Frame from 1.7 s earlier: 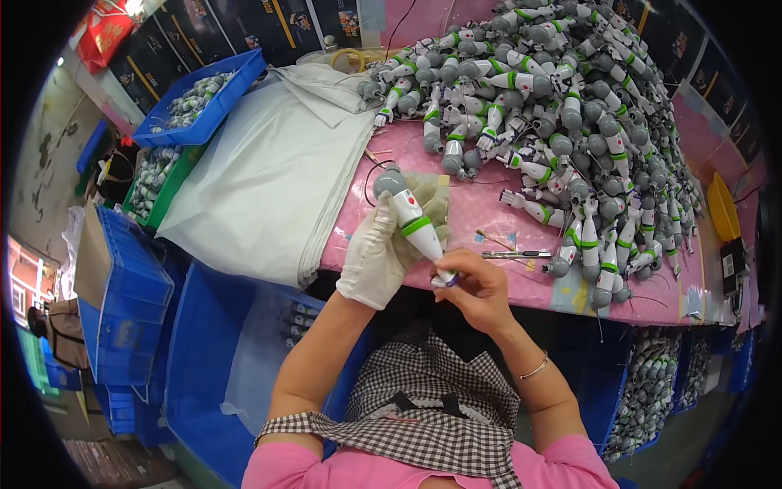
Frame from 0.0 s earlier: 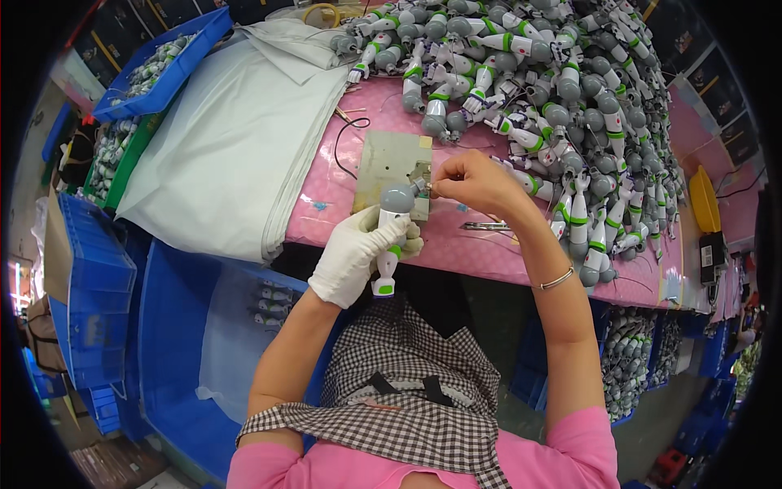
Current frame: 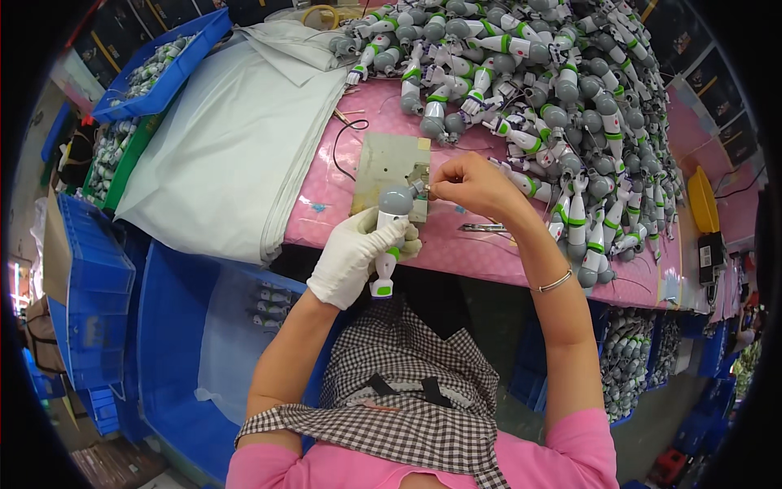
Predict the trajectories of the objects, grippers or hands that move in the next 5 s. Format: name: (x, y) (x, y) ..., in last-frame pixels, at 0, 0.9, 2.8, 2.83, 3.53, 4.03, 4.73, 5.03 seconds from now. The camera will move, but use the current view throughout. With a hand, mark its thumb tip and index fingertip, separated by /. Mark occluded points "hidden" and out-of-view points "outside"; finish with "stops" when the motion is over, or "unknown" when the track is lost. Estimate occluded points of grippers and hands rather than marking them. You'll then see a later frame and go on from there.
white and green toy arm with grey ball joint: (390, 238) (217, 313) (266, 330) stops
white and green toy arm with grey ball joint: hidden hidden (356, 210) (354, 212) (395, 293) (391, 262) (385, 257) (381, 235)
left hand: (402, 216)/(407, 221) (210, 296)/(209, 297) (318, 186)/(346, 159) (315, 182)/(352, 160) (378, 244)/(423, 260) (412, 262)/(408, 254) (409, 260)/(403, 248) (403, 234)/(400, 226)
right hand: (435, 191)/(439, 195) (511, 38)/(508, 42) (410, 271)/(403, 235) (405, 270)/(395, 248) (469, 179)/(452, 175) (450, 189)/(437, 195) (460, 180)/(448, 184) (439, 186)/(440, 189)

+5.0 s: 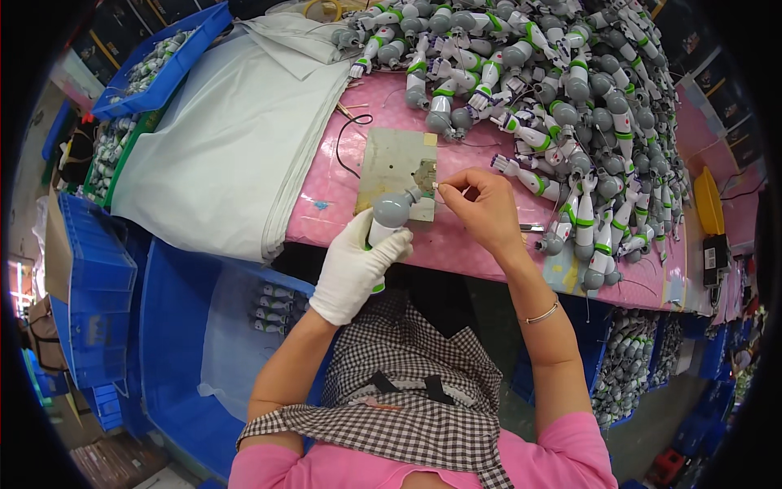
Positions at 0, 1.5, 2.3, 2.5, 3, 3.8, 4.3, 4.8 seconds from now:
white and green toy arm with grey ball joint: (384, 236) (257, 346) hidden hidden hidden (266, 337) stops
white and green toy arm with grey ball joint: hidden hidden (433, 170) (405, 187) (369, 181) (382, 266) (393, 249) (387, 233)
left hand: (407, 235)/(403, 226) (259, 328)/(262, 335) (218, 264)/(203, 254) (388, 213)/(367, 149) (329, 160)/(350, 147) (348, 222)/(402, 229) (410, 234)/(417, 236) (395, 206)/(407, 215)

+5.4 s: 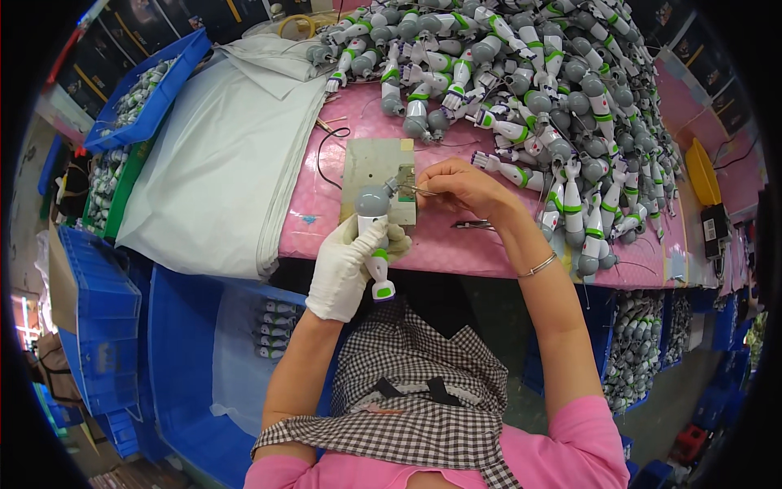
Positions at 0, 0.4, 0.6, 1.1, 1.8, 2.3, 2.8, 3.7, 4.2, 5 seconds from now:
white and green toy arm with grey ball joint: (375, 240) (378, 236) (372, 251) (264, 340) (284, 353) (272, 362) stops
white and green toy arm with grey ball joint: hidden hidden hidden hidden (482, 168) (426, 218) (392, 294) (403, 289) (402, 289) (393, 292)
thin wooden stick: hidden hidden hidden hidden hidden hidden (469, 205) (422, 281) (423, 282) (422, 265)
left hand: (378, 215)/(392, 228) (379, 213)/(393, 221) (364, 230)/(372, 228) (251, 333)/(253, 335) (255, 338)/(259, 340) (418, 230)/(403, 188) (413, 277)/(404, 269) (422, 287)/(408, 279) (423, 286)/(408, 280) (413, 291)/(398, 276)
right hand: (424, 189)/(423, 204) (423, 186)/(420, 199) (439, 174)/(433, 176) (637, 122)/(648, 110) (468, 194)/(485, 151) (424, 257)/(442, 215) (466, 198)/(475, 198) (419, 279)/(419, 274) (420, 280)/(422, 277) (433, 260)/(435, 258)

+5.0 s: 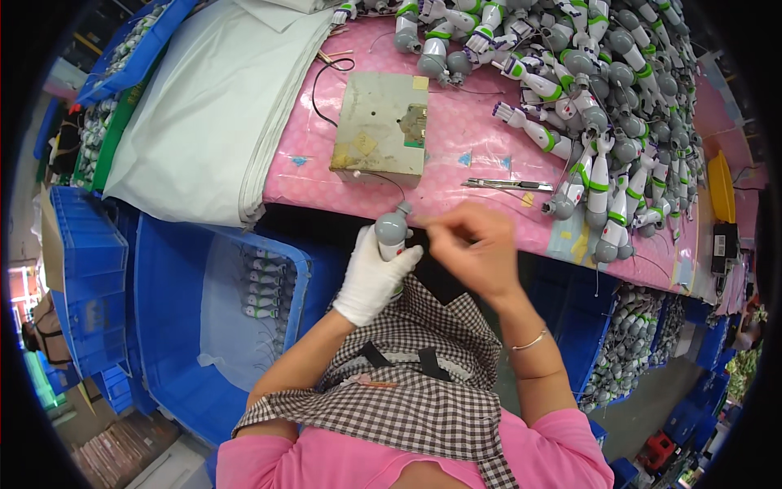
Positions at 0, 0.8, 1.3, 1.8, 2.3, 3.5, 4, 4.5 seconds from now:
white and green toy arm with grey ball joint: (392, 248) (321, 197) (345, 209) (394, 270) (375, 205) (247, 303) (277, 315) hidden
thin wooden stick: (430, 225) (503, 157) (503, 157) hidden hidden hidden hidden hidden
left hand: (415, 250)/(400, 231) (270, 177)/(315, 135) (294, 163)/(357, 157) (373, 214)/(427, 231) (394, 186)/(399, 182) (233, 298)/(234, 299) (269, 310)/(270, 318) (247, 213)/(219, 174)
right hand: (443, 220)/(444, 217) (396, 255)/(364, 212) (371, 290)/(349, 270) (458, 140)/(435, 136) (441, 134)/(436, 146) (610, 59)/(629, 46) (672, 44)/(648, 27) (361, 120)/(364, 109)

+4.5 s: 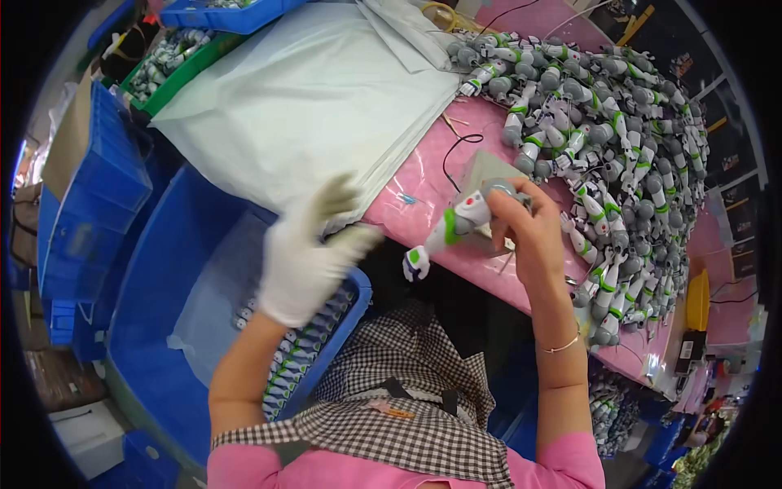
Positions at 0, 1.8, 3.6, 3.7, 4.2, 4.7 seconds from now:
white and green toy arm with grey ball joint: (458, 222) (448, 222) (462, 298) (458, 302) (459, 326) (457, 255)
left hand: (356, 231)/(333, 181) (446, 222)/(428, 212) (462, 248)/(488, 269) (475, 281)/(480, 281) (483, 318)/(481, 312) (489, 248)/(480, 240)
right hand: (490, 196)/(480, 185) (473, 244)/(481, 236) (559, 234)/(547, 217) (553, 232)/(541, 216) (534, 236)/(521, 229) (513, 222)/(512, 222)

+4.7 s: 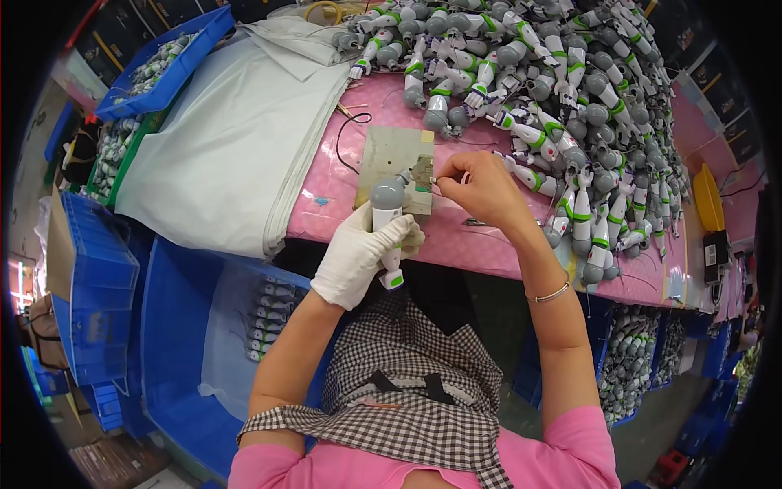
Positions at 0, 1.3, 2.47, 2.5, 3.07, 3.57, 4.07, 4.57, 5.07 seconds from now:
white and green toy arm with grey ball joint: (389, 235) (384, 227) (366, 234) (350, 238) (276, 376) (274, 378) (277, 375) (283, 366) (283, 366)
white and green toy arm with grey ball joint: (414, 75) (414, 75) (414, 75) (410, 76) (436, 126) (460, 178) (392, 287) (411, 265) (413, 264)
thin wooden stick: hidden hidden (479, 193) (479, 193) (479, 193) (479, 193) (479, 193) (483, 224) (437, 270)
left hand: (409, 219)/(405, 213) (402, 211)/(405, 209) (381, 226)/(389, 216) (359, 231)/(368, 217) (262, 370)/(264, 374) (257, 354)/(264, 358) (390, 311)/(393, 274) (425, 283)/(419, 269) (413, 275)/(423, 269)
right hand: (444, 183)/(447, 182) (436, 178)/(448, 187) (420, 74)/(417, 73) (409, 72)/(403, 69) (436, 28)/(428, 19) (440, 200)/(449, 156) (430, 274)/(424, 250) (478, 224)/(482, 221) (443, 267)/(441, 257)

